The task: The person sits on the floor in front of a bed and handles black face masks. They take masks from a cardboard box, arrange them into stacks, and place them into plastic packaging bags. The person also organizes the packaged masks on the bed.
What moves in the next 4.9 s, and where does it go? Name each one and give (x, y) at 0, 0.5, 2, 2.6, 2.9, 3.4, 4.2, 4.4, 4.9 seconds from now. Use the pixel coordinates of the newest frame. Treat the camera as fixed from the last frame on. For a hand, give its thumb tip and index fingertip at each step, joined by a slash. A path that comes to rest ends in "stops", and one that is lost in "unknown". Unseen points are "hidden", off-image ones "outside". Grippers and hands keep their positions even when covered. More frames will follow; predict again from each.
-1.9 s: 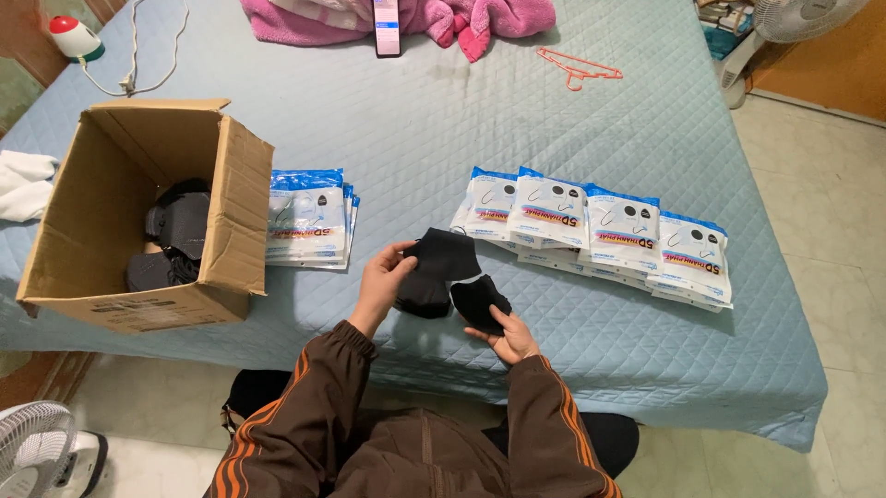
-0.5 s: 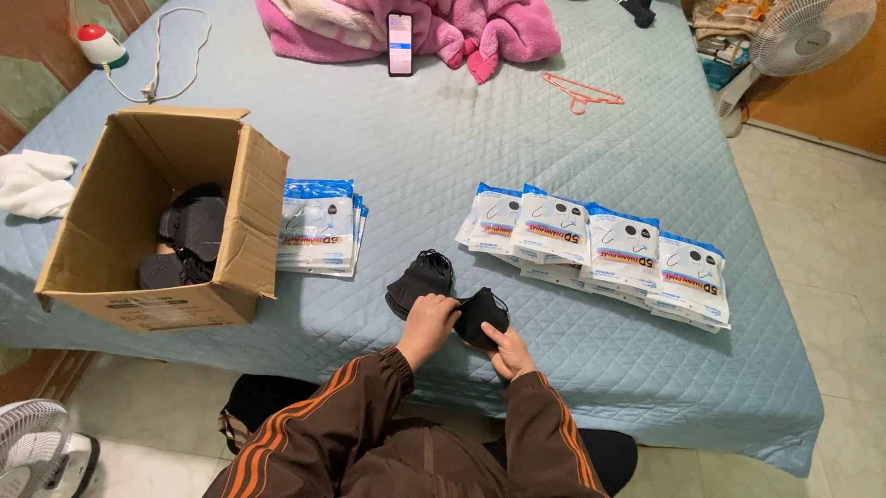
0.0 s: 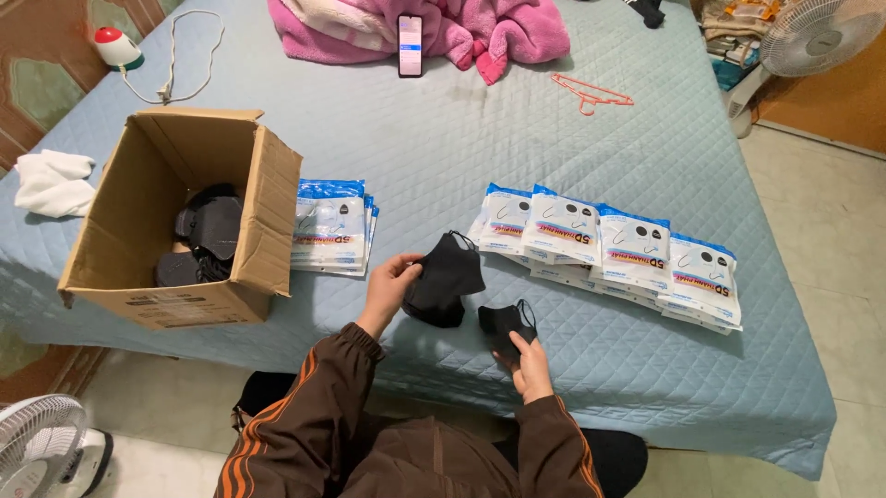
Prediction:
stack of black face masks: (446, 284) (435, 292) (442, 309) (433, 349) (423, 350) (370, 301) (378, 296) (380, 294) (402, 342)
white and blue plastic mask bag: (328, 224) (328, 224) (328, 224) (328, 224) (328, 224) (328, 224) (370, 217) (432, 252) (454, 297)
left hand: (421, 268)/(424, 255) (396, 283)/(400, 278) (436, 295)/(430, 302) (452, 334)/(455, 301) (439, 355)/(443, 327) (385, 288)/(374, 278) (384, 291)/(371, 273) (384, 289)/(372, 272) (404, 336)/(404, 323)
right hand: (514, 331)/(515, 323) (440, 297)/(459, 283) (443, 307)/(450, 298) (435, 334)/(433, 326) (426, 329)/(426, 322) (358, 279)/(355, 263) (387, 252)/(386, 241) (437, 281)/(435, 279) (430, 331)/(433, 330)

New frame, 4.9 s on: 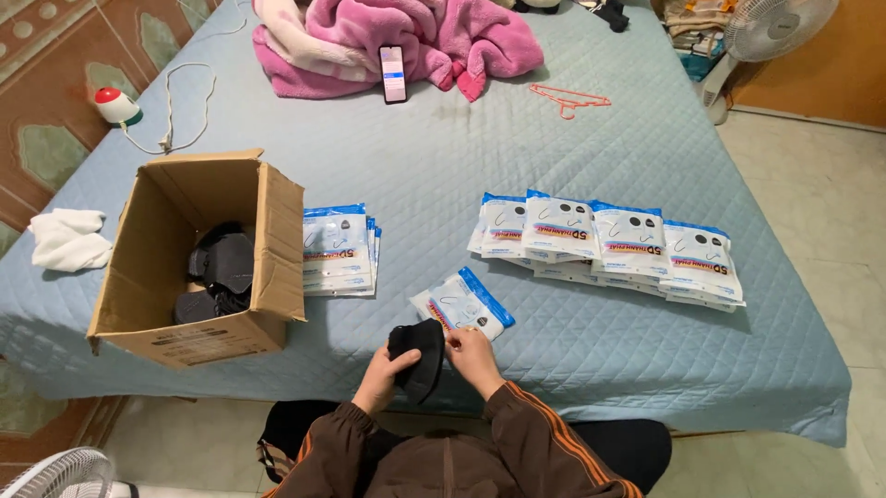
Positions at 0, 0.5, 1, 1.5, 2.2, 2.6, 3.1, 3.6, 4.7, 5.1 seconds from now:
stack of black face masks: (418, 357) (434, 359) (437, 371) (440, 370) hidden hidden hidden hidden hidden hidden
white and blue plastic mask bag: (464, 307) (471, 314) (472, 317) (460, 323) (453, 319) (450, 322) (461, 320) (472, 330) (703, 253) (698, 254)
left hand: (420, 351)/(418, 339) (438, 349)/(431, 324) (454, 355)/(443, 338) (453, 345)/(445, 342) (452, 328)/(453, 317) (442, 347)/(442, 349) (420, 377)/(430, 369) (467, 361)/(460, 354) (441, 333)/(443, 309) (440, 331)/(441, 308)
right hand: (444, 344)/(446, 343) (464, 334)/(465, 341) (451, 348)/(454, 354) (448, 352)/(450, 357) (448, 353)/(449, 356) (442, 362)/(444, 364) (481, 361)/(483, 341) (492, 346)/(490, 350) (711, 274)/(720, 271) (711, 273)/(714, 277)

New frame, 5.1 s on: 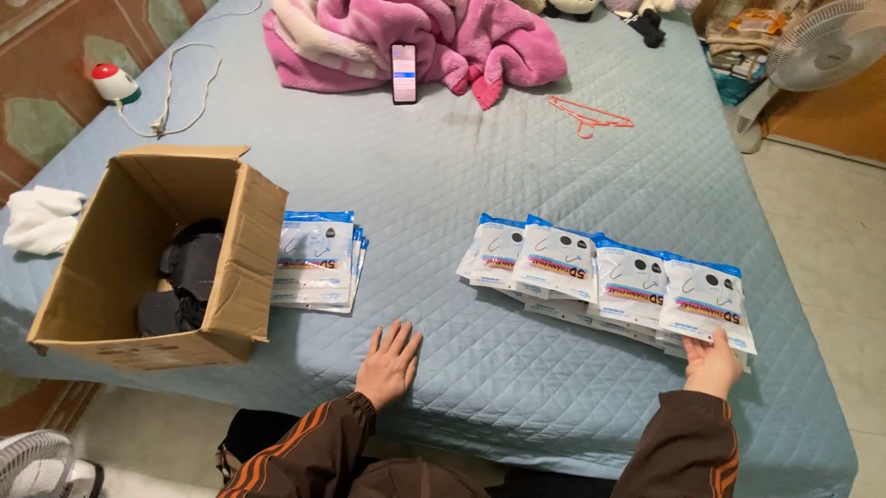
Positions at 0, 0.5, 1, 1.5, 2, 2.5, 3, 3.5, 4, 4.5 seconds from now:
white and blue plastic mask bag: (706, 304) (612, 256) stops
stack of black face masks: hidden hidden hidden (227, 264) (249, 270) (239, 273) (203, 265) (244, 263) stops
left hand: (417, 358)/(422, 333) (419, 357)/(422, 332) (228, 268)/(247, 259) (205, 248)/(208, 221) (239, 255)/(261, 244) (223, 264)/(245, 252) (175, 243)/(187, 248) (230, 254)/(247, 230) (232, 260)/(246, 244) (230, 260)/(245, 223)
right hand: (718, 328)/(721, 331) (519, 334)/(520, 327) (404, 343)/(403, 335) stops

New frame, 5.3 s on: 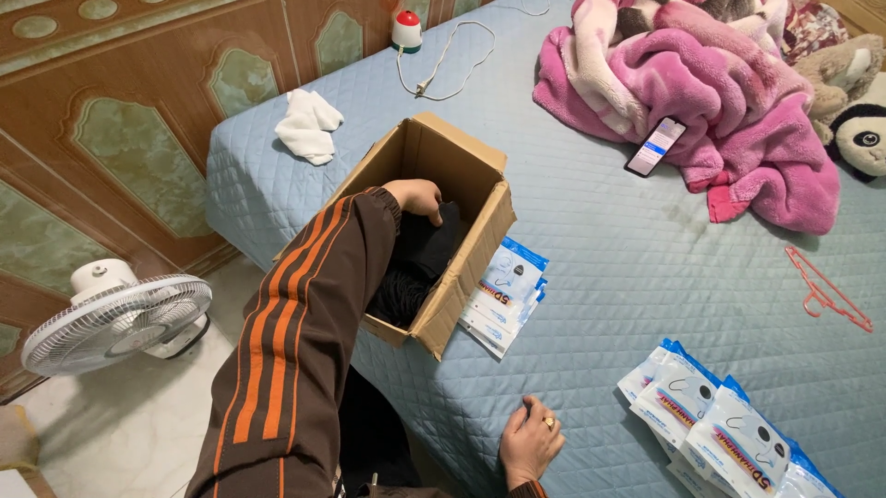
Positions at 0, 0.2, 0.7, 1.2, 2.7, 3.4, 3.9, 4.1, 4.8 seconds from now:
stack of black face masks: (432, 238) (431, 216) (428, 184) (416, 212) outside outside outside outside outside
small stack of black face masks: hidden hidden hidden hidden hidden hidden outside (590, 485) (532, 403)
left hand: (441, 223)/(437, 211) (442, 201)/(440, 181) (432, 163)/(430, 148) (418, 187)/(409, 173) outside outside outside (569, 481)/(570, 445) (517, 400)/(495, 391)
right hand: (523, 411)/(526, 400) (523, 410)/(527, 400) (522, 407)/(526, 398) (525, 405)/(527, 395) outside/(590, 486) (586, 491)/(572, 466) (668, 489)/outside outside outside/(652, 489)

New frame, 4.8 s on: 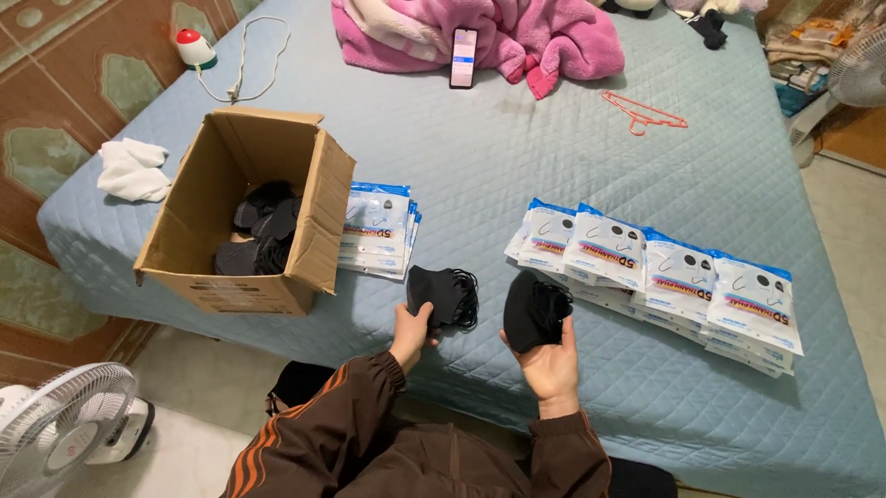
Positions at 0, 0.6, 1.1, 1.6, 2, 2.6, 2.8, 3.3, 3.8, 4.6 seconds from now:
stack of black face masks: (534, 311) (440, 319) (506, 299) (505, 308) (503, 309) (498, 307) (498, 307) (496, 306) (490, 302) (506, 301)
small stack of black face masks: (442, 297) (415, 296) stops
stack of black face masks: hidden hidden (253, 222) (304, 251) (297, 237) (293, 245) (299, 253) (292, 244) (267, 210) (407, 225)
left hand: (429, 302)/(415, 308) (424, 314)/(406, 326) (326, 201)/(336, 189) (308, 220)/(290, 234) (271, 197)/(278, 200) (293, 220)/(274, 228) (300, 252)/(282, 245) (290, 258)/(277, 252) (237, 190)/(230, 187) (391, 229)/(379, 226)
right hand: (572, 312)/(539, 302) (454, 320)/(448, 308) (515, 293)/(510, 313) (512, 300)/(513, 302) (508, 305)/(513, 302) (504, 302)/(506, 300) (503, 304)/(505, 302) (502, 300)/(502, 297) (497, 295)/(498, 298) (513, 298)/(509, 300)

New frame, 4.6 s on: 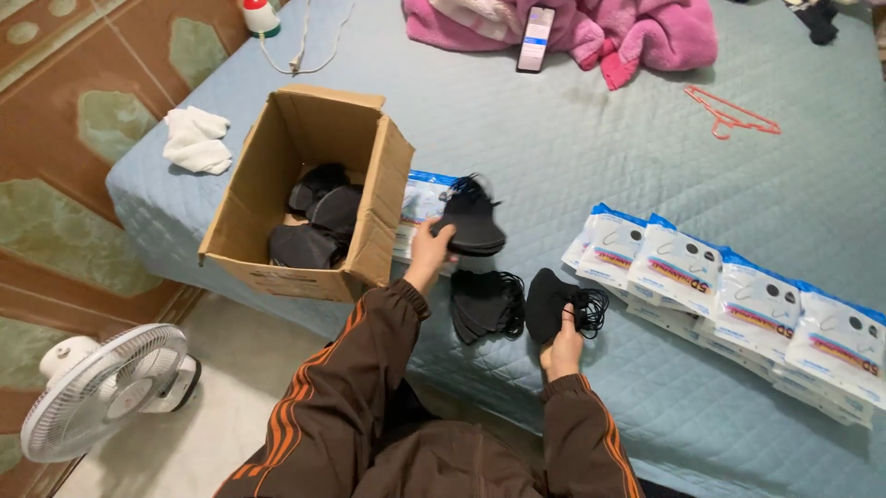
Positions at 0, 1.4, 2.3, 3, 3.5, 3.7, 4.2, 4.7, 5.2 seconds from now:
stack of black face masks: (561, 307) (497, 305) (492, 304) (532, 301) (535, 319) (542, 313) (564, 351) (574, 342) (567, 343)
stack of black face masks: (469, 221) (434, 245) stops
left hand: (454, 225)/(440, 220) (333, 161)/(330, 150) (479, 311)/(462, 293) (520, 320)/(520, 297) (537, 344)/(530, 308) (532, 318)/(532, 298) (552, 369)/(563, 372) (431, 261)/(409, 236) (431, 255)/(398, 243)
right hand: (569, 306)/(563, 306) (513, 315)/(537, 297) (512, 314)/(536, 294) (550, 333)/(574, 287) (533, 338)/(548, 299) (550, 335)/(575, 301) (578, 347)/(553, 340) (586, 341)/(575, 338) (574, 348)/(573, 342)

